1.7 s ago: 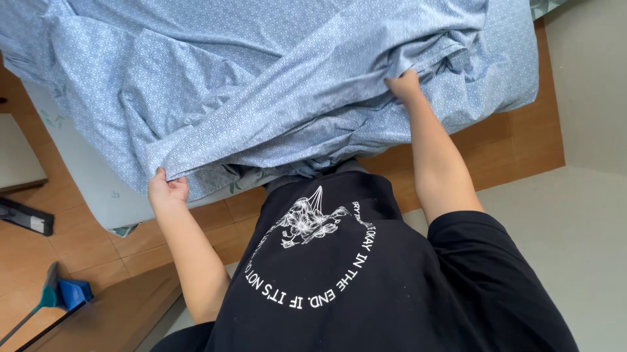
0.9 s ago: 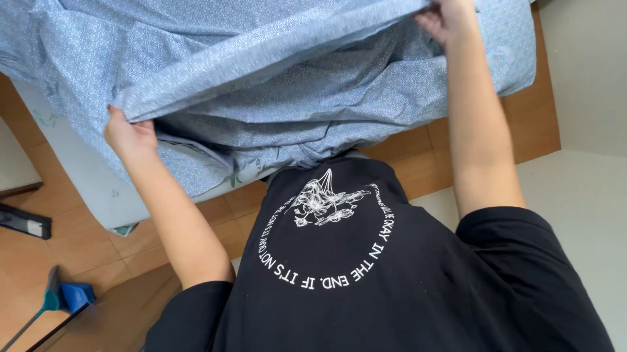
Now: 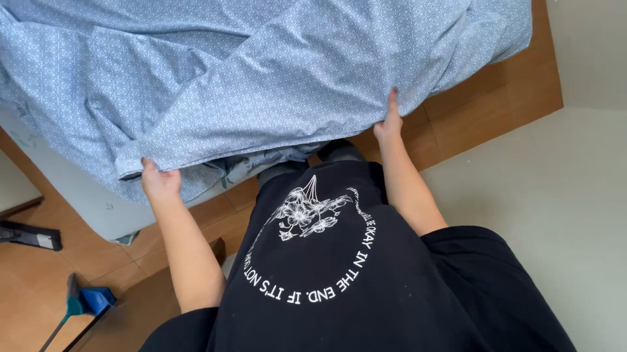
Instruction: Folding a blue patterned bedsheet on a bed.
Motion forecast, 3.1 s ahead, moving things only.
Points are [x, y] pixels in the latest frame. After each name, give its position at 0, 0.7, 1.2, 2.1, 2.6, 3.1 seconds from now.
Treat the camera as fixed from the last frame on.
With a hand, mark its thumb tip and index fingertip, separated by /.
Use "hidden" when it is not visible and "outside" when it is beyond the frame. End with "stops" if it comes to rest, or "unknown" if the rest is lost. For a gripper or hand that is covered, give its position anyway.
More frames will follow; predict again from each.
blue patterned bedsheet: [274, 88] [268, 79] [264, 74] [266, 80] [268, 85] [263, 90]
left hand: [142, 158]/[150, 146] [87, 134]/[103, 120] [71, 139]/[83, 121] [68, 163]/[79, 144] [66, 174]/[81, 158] [124, 173]/[130, 167]
right hand: [398, 91]/[389, 89] [383, 80]/[369, 86] [367, 79]/[353, 92] [388, 74]/[370, 70] [414, 57]/[413, 56] [444, 38]/[454, 39]

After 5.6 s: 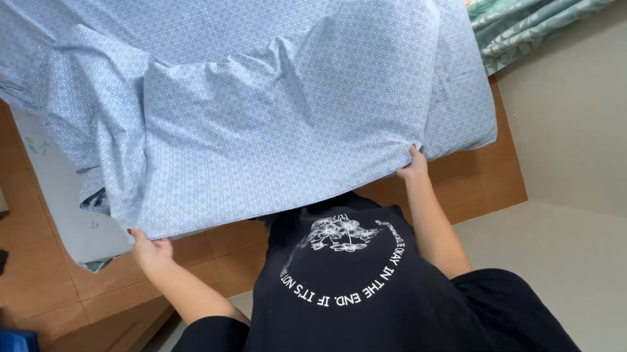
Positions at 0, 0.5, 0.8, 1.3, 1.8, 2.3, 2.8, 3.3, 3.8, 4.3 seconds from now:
blue patterned bedsheet: [269, 132] [228, 53] [253, 90] [280, 130] [278, 140] [279, 136] [354, 99] [387, 93] [396, 87] [395, 85]
left hand: [127, 225]/[134, 219] outside unknown
right hand: [413, 141]/[404, 137] [483, 9]/outside unknown

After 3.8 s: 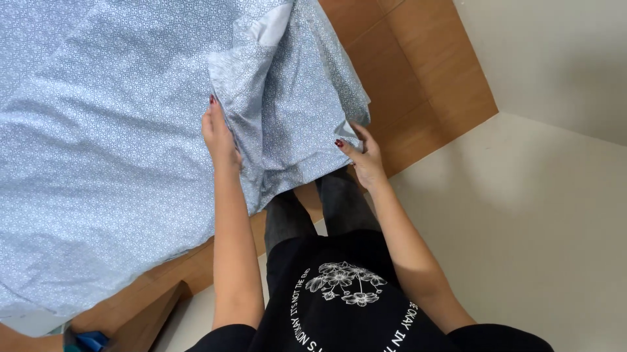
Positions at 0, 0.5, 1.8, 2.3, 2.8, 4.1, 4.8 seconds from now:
blue patterned bedsheet: [162, 142] [150, 148] [175, 147] [181, 152] [171, 170] [173, 147] [197, 140]
left hand: [218, 107]/[223, 104] [296, 129]/[280, 120] [353, 194]/[355, 177] [279, 181]/[282, 172] [282, 199]/[287, 188] [284, 189]/[268, 209] [314, 71]/[284, 61]
right hand: [339, 144]/[352, 122] [367, 136]/[370, 130] [367, 135]/[370, 116] [356, 119]/[364, 111] [367, 127]/[369, 118] outside [322, 59]/[323, 45]

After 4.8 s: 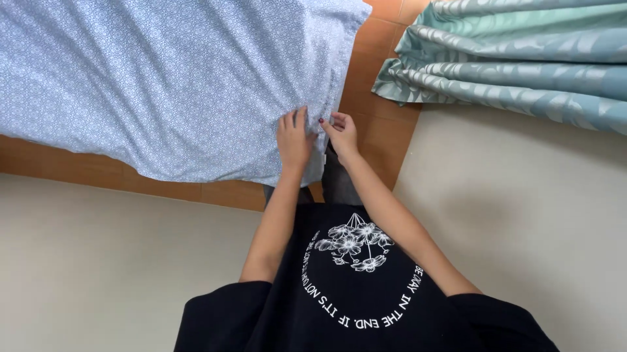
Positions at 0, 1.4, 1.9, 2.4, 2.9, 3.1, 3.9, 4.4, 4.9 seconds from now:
blue patterned bedsheet: [186, 88] [168, 86] [159, 75] [166, 78] [198, 91] [213, 95] [225, 128] [241, 127] [257, 120]
left hand: [315, 132]/[304, 110] [293, 125]/[282, 113] [302, 127]/[297, 117] [306, 127]/[300, 117] [327, 153]/[298, 137] [312, 171]/[279, 188] [310, 198]/[308, 196] [300, 190]/[299, 191] [321, 197]/[316, 198]
right hand: [324, 122]/[333, 114] [334, 86]/[335, 61] [324, 43]/[309, 47] [354, 21]/[349, 15] [376, 22]/[362, 29] [356, 48]/[353, 53] [324, 128]/[318, 119] [356, 144]/[359, 136] [370, 137]/[371, 131]

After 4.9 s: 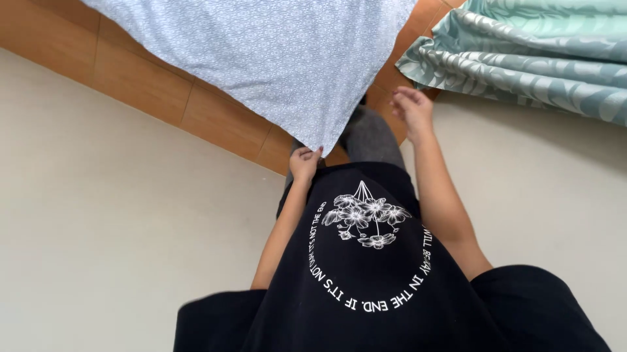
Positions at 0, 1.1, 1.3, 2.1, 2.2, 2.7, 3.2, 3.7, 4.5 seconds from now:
blue patterned bedsheet: [274, 49] [305, 27] [310, 27] [316, 15] [316, 16] [322, 21] [314, 15] [320, 22] [321, 26]
left hand: [320, 150]/[312, 151] [296, 143]/[304, 144] [322, 140]/[316, 142] [275, 108]/[284, 112] [284, 110]/[292, 115] [335, 151]/[335, 151] [318, 149]/[307, 154] [292, 116]/[290, 119] [322, 141]/[318, 141]
right hand: [396, 95]/[397, 91] outside outside outside outside outside outside outside outside

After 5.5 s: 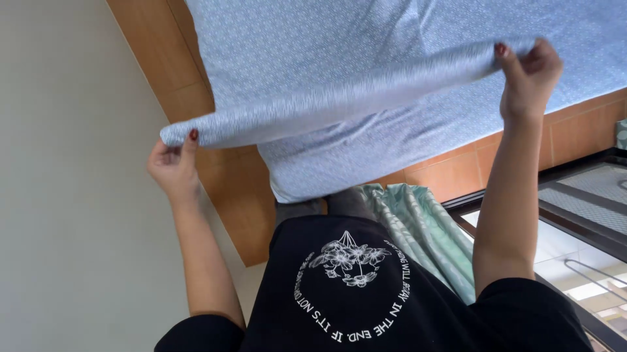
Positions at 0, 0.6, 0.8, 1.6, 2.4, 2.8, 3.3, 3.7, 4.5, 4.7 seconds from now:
blue patterned bedsheet: [328, 73] [312, 29] [313, 30] [311, 37] [313, 38] [342, 88] [342, 112] [342, 115] [342, 112] [337, 113]
left hand: [194, 133]/[189, 129] [231, 29]/[219, 30] [233, 30]/[226, 34] [225, 68]/[218, 70] [225, 75]/[224, 80] [257, 172]/[261, 170] [268, 173]/[243, 157] [279, 152]/[272, 147] [257, 146]/[252, 147] [263, 152]/[250, 152]
right hand: [501, 50]/[513, 48] [424, 25]/[450, 21] [428, 33]/[442, 43] [422, 71]/[439, 65] [430, 48]/[429, 58] [464, 127]/[466, 125] [453, 143]/[471, 126] [449, 128]/[457, 115] [443, 90]/[443, 91] [436, 89]/[443, 79]

